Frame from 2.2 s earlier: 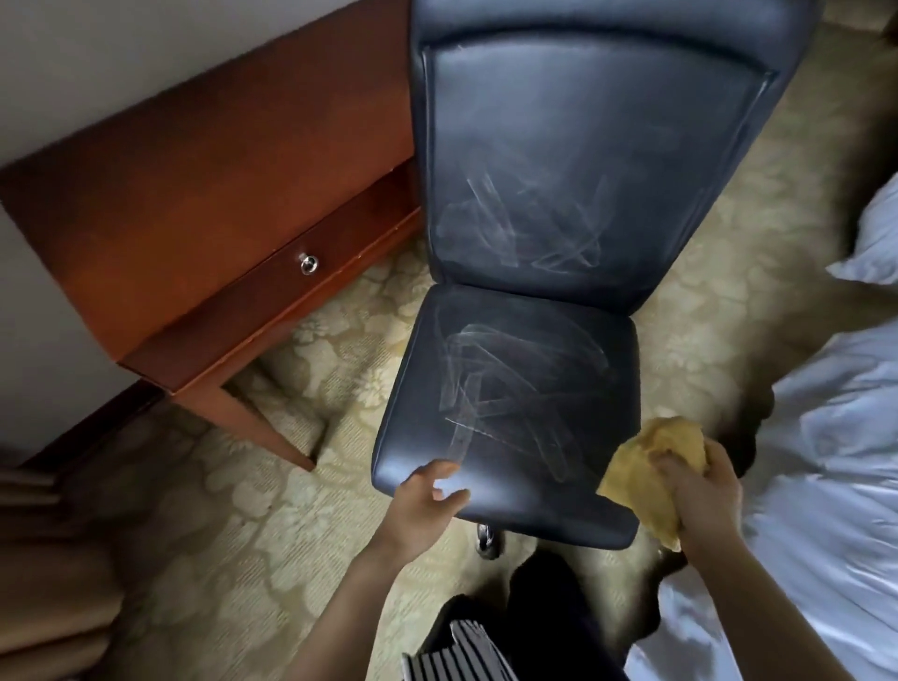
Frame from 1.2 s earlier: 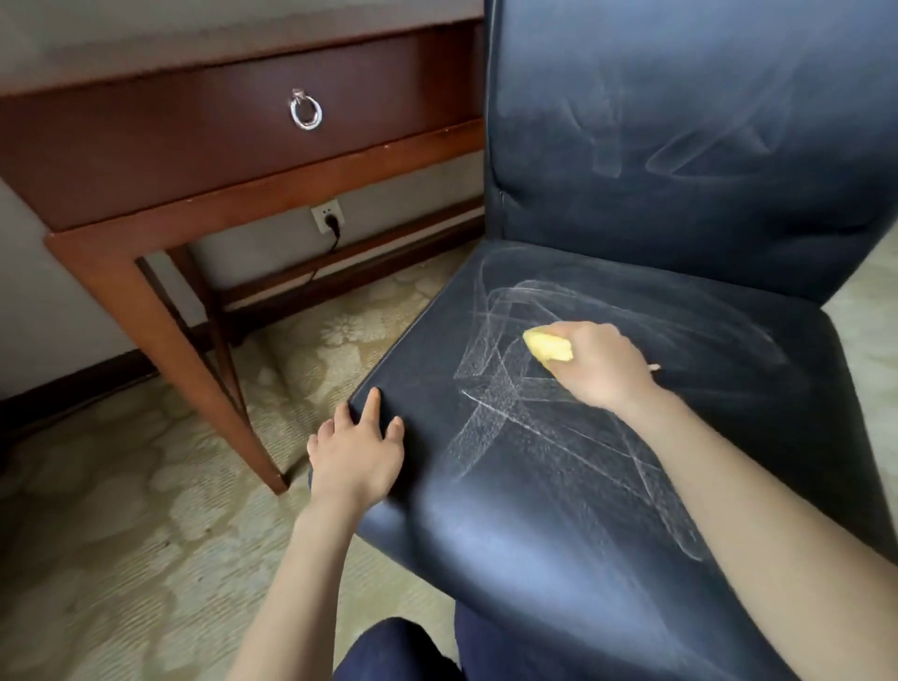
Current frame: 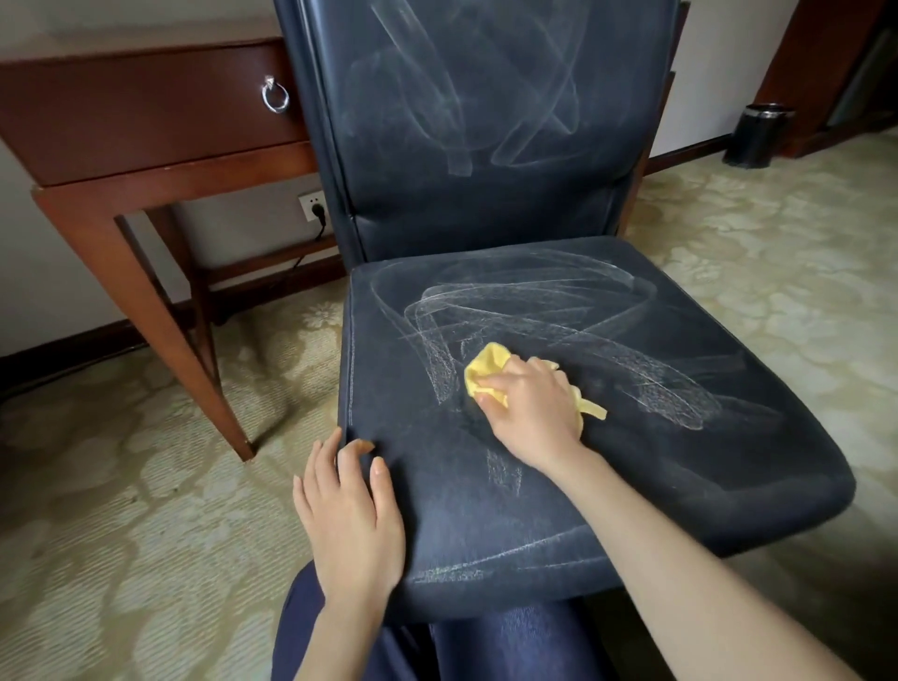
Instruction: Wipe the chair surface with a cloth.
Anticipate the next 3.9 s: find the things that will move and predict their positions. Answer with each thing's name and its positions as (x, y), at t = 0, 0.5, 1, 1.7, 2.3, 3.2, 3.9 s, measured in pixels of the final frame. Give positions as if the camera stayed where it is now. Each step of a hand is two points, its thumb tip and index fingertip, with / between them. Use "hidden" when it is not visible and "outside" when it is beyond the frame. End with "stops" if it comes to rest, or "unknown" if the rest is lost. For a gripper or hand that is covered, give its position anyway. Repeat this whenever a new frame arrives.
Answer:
yellow cleaning cloth: (516, 385) (661, 419) (514, 367) (680, 427) (592, 441) (773, 454) (523, 480)
left hand: (373, 460)/(371, 453) (371, 459)/(365, 447) (363, 464)/(362, 441) (345, 462)/(344, 432) (349, 465)/(346, 433) (341, 458)/(340, 431) (343, 452)/(334, 427)
right hand: (478, 386)/(470, 370) (629, 437)/(614, 421) (481, 361)/(481, 355) (652, 446)/(651, 431) (562, 449)/(562, 440) (751, 461)/(751, 458) (488, 496)/(492, 486)

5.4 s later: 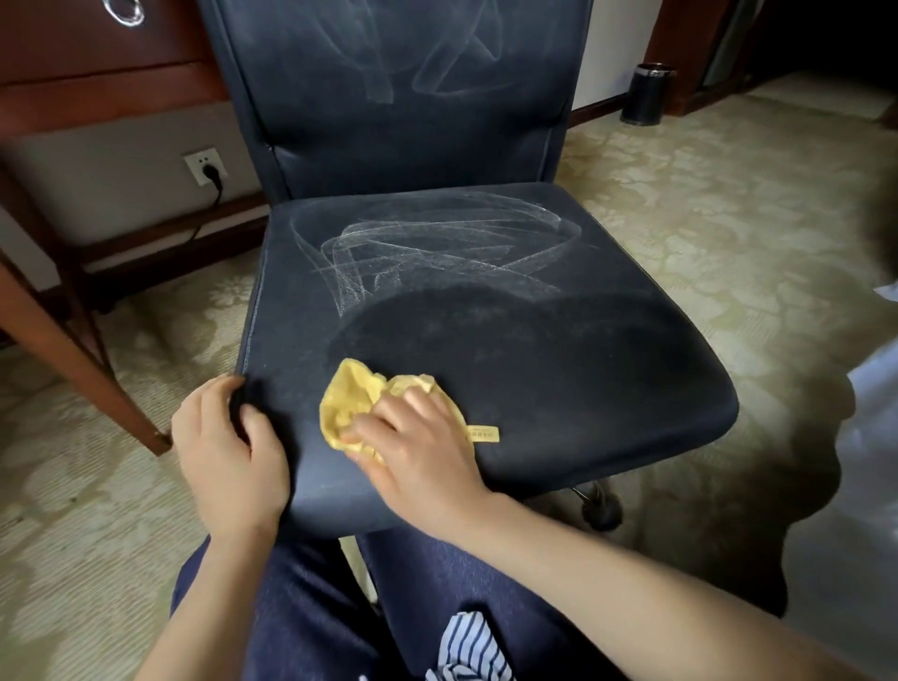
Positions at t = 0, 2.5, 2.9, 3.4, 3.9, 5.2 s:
yellow cleaning cloth: (384, 411) (387, 421) (265, 335) (335, 412) (354, 421) (361, 464)
left hand: (241, 410)/(238, 382) (268, 532)/(216, 406) (276, 530)/(216, 405) (266, 531)/(219, 406) (268, 535)/(220, 411) (178, 529)/(219, 413)
right hand: (358, 442)/(356, 437) (407, 443)/(399, 457) (271, 353)/(255, 350) (332, 467)/(326, 458) (335, 470)/(303, 447) (335, 511)/(301, 521)

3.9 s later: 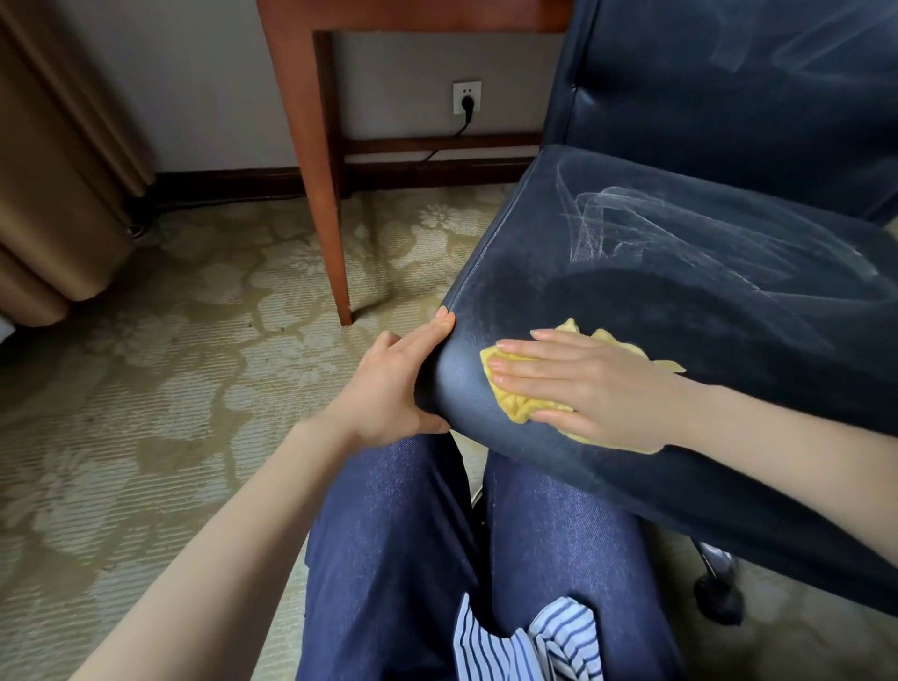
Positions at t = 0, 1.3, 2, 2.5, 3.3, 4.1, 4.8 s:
yellow cleaning cloth: (558, 374) (547, 414) (610, 446) (600, 381) (503, 388) outside (736, 413)
left hand: (443, 429)/(449, 310) (391, 387)/(447, 312) (427, 427)/(449, 312) (415, 414)/(445, 315) (384, 406)/(404, 304) (604, 311)/(572, 263) (646, 314)/(614, 267)
right hand: (526, 407)/(501, 373) (508, 441)/(475, 433) (566, 470)/(533, 461) (549, 380)/(531, 353) (459, 396)/(441, 378) outside (696, 383)/(681, 357)

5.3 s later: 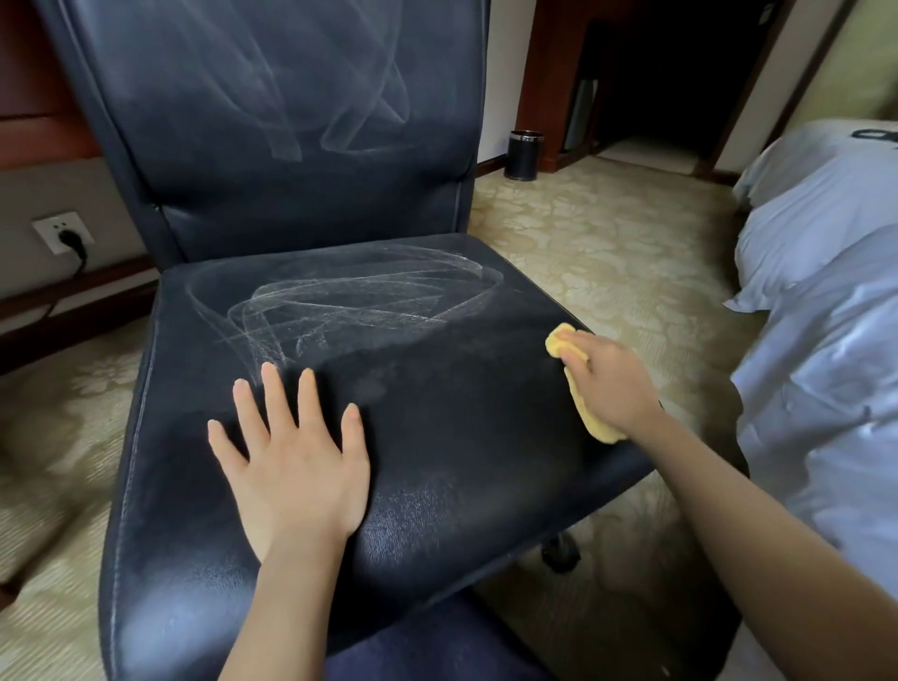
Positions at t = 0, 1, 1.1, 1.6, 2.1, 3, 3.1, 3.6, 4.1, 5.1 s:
yellow cleaning cloth: (584, 383) (502, 452) (525, 427) (549, 314) (532, 358) (591, 354) (572, 336) (605, 392) (616, 454) (423, 392)
left hand: (345, 404)/(300, 364) (326, 408)/(279, 369) (319, 405)/(274, 366) (327, 410)/(274, 374) (313, 405)/(263, 368) (300, 408)/(249, 376) (299, 409)/(248, 378) (301, 412)/(240, 383) (301, 408)/(245, 379) (287, 419)/(251, 397)
right hand: (567, 350)/(560, 337) (474, 440)/(443, 410) (500, 405)/(474, 381) (545, 292)/(535, 293) (510, 337)/(495, 322) (589, 323)/(580, 340) (575, 313)/(572, 321) (592, 353)/(596, 347) (598, 438)/(580, 400) (362, 384)/(340, 355)

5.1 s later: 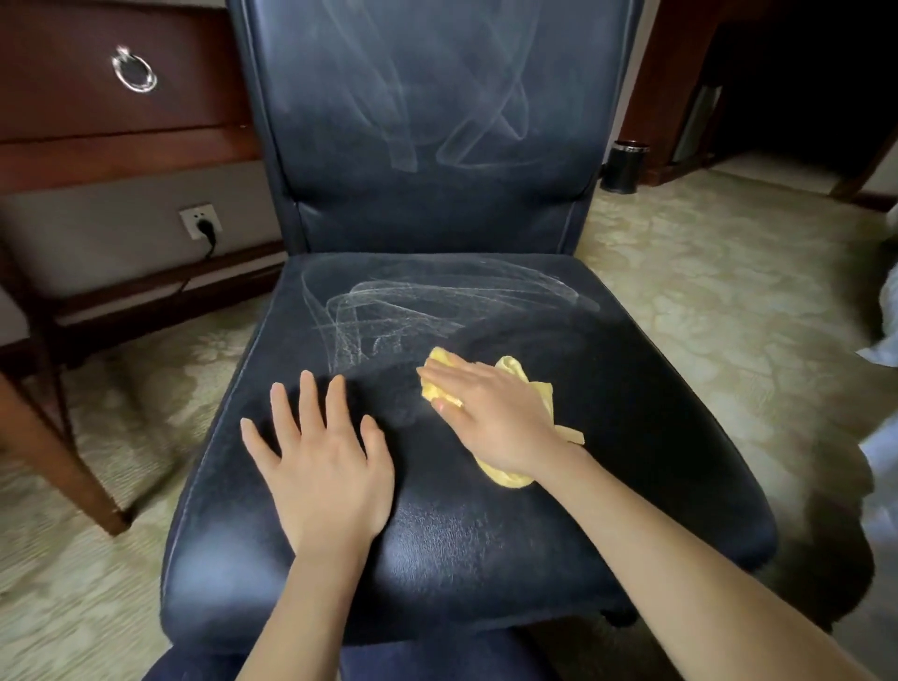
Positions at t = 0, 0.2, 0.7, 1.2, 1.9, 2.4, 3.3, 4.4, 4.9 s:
yellow cleaning cloth: (494, 413) (527, 462) (547, 342) (370, 358) (383, 431) (283, 348) (381, 468) (293, 364) (371, 539)
left hand: (363, 421)/(333, 393) (355, 408)/(325, 377) (242, 392)/(225, 363) (217, 400)/(210, 377) (189, 408)/(206, 390) (193, 411)/(204, 379) (179, 423)/(203, 396) (162, 413)/(204, 394) (165, 416)/(206, 398)
right hand: (435, 396)/(417, 364) (476, 446)/(442, 409) (510, 317)/(500, 300) (318, 347)/(304, 322) (357, 441)/(314, 433) (248, 343)/(219, 329) (363, 532)/(305, 496) (248, 380)/(227, 357) (323, 607)/(272, 582)

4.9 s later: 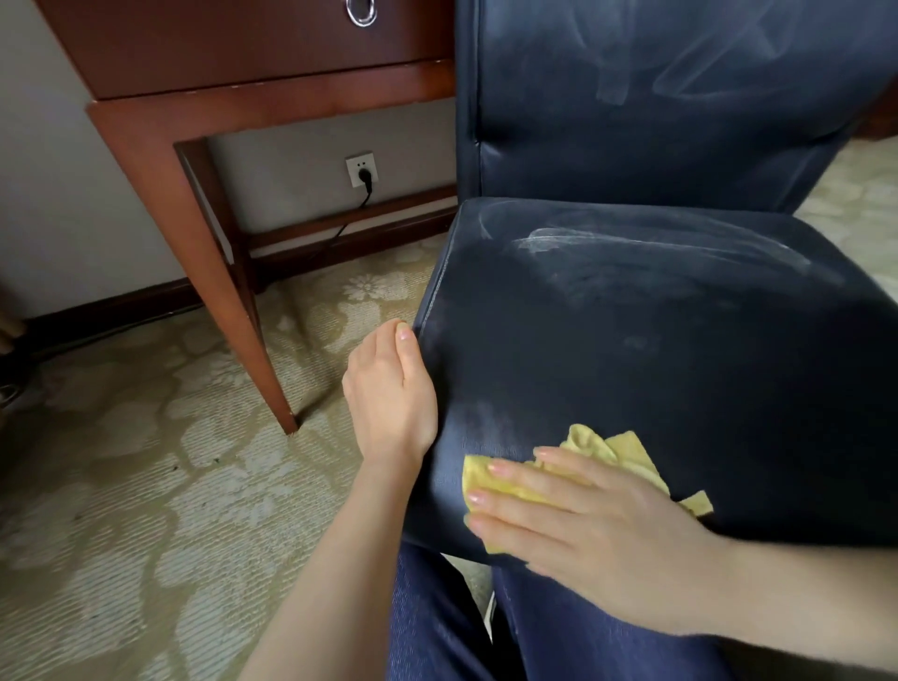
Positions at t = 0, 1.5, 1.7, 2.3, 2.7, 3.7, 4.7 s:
yellow cleaning cloth: (572, 484) (698, 318) (709, 357) (591, 289) (574, 278) (520, 296) (505, 350)
left hand: (395, 331)/(412, 323) (434, 338)/(419, 316) (440, 348)/(422, 325) (450, 348)/(423, 328) (444, 356)/(425, 331) (448, 354)/(427, 328) (423, 356)/(407, 321)
right hand: (523, 535)/(475, 500) (657, 311)/(638, 299) (667, 376)/(623, 329) (557, 284)/(534, 260) (541, 275)/(520, 251) (491, 297)/(465, 271) (469, 367)/(427, 350)

